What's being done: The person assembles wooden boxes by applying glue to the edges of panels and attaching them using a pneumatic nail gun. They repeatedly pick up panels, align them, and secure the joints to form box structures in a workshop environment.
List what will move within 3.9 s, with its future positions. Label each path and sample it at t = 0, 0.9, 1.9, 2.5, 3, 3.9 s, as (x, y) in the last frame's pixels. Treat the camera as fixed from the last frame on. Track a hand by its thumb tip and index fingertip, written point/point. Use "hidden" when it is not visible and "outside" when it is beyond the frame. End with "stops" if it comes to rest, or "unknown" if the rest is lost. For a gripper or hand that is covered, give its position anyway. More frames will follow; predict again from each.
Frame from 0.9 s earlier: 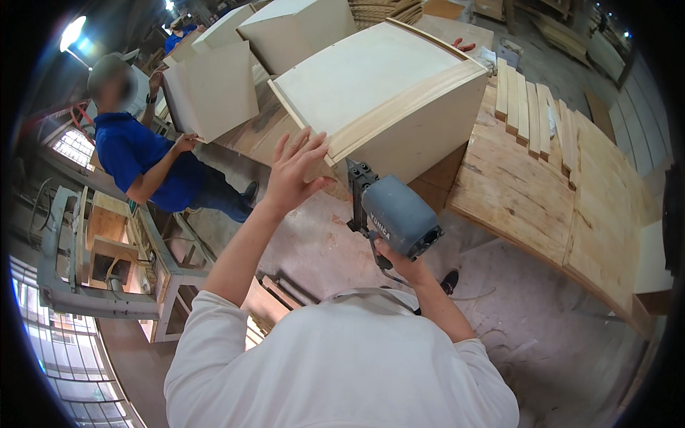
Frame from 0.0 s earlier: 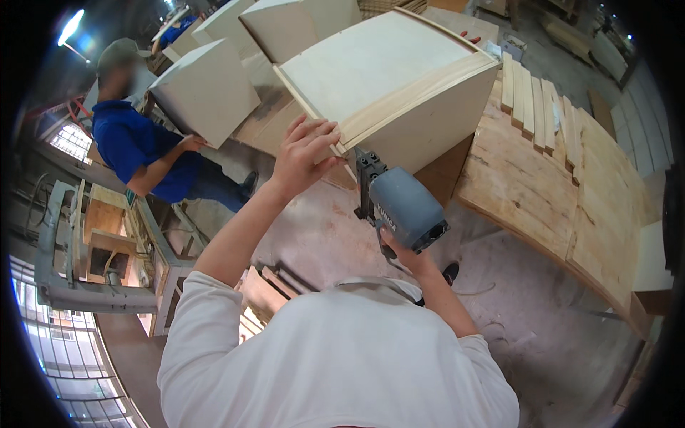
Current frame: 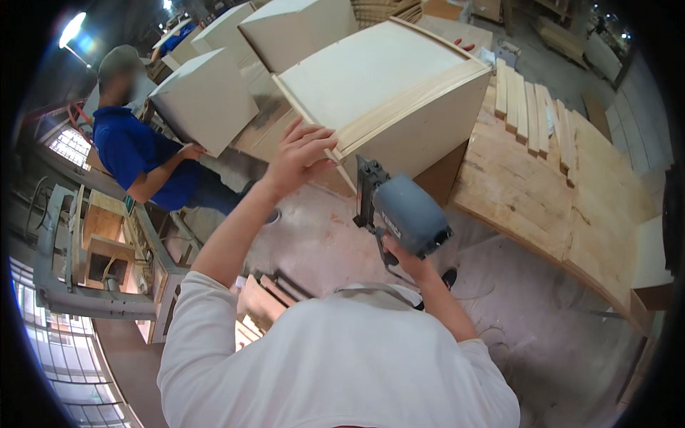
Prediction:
gray pneumatic nail gun: (405, 214) (463, 251) (515, 240) (504, 177) (535, 217) (535, 217)
wooden drawer box: (383, 102) (420, 116) (378, 106) (353, 101) (511, 97) (659, 197)
left hand: (328, 166)/(334, 139) (436, 163)/(425, 149) (312, 118)/(311, 131) (303, 153)/(284, 133) (328, 212)/(300, 160) (632, 171)/(619, 150)
right hand: (383, 235)/(385, 230) (440, 256)/(445, 247) (482, 250)/(496, 235) (477, 158)/(490, 145) (529, 166)/(517, 150) (643, 276)/(642, 272)

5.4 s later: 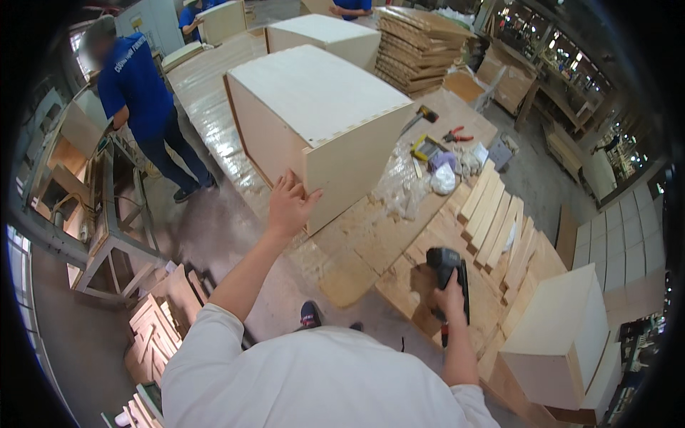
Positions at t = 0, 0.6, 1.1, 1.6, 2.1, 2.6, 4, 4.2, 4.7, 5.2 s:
gray pneumatic nail gun: (447, 280) (552, 241) (522, 219) (488, 220) (447, 225) (373, 240) (478, 328) (491, 314) (473, 269) (317, 230)
wooden drawer box: (316, 128) (354, 186) (346, 180) (336, 180) (324, 179) (309, 179) (311, 146) (284, 143) (303, 176) (273, 172)
left hand: (319, 194)/(307, 191) (311, 267)/(311, 252) (314, 268)/(313, 250) (314, 267)/(312, 251) (316, 268)/(314, 250) (318, 266)/(315, 250) (243, 140)/(222, 132) (385, 178)/(366, 146) (322, 245)/(328, 231) (328, 247)/(334, 234)
right hand: (438, 291)/(458, 267) (570, 239)/(561, 213) (534, 195)/(524, 189) (510, 203)/(495, 193) (476, 224)/(462, 202) (406, 245)/(403, 233) (479, 331)/(485, 323) (492, 319)/(499, 306) (509, 300)/(493, 234) (357, 241)/(354, 220)

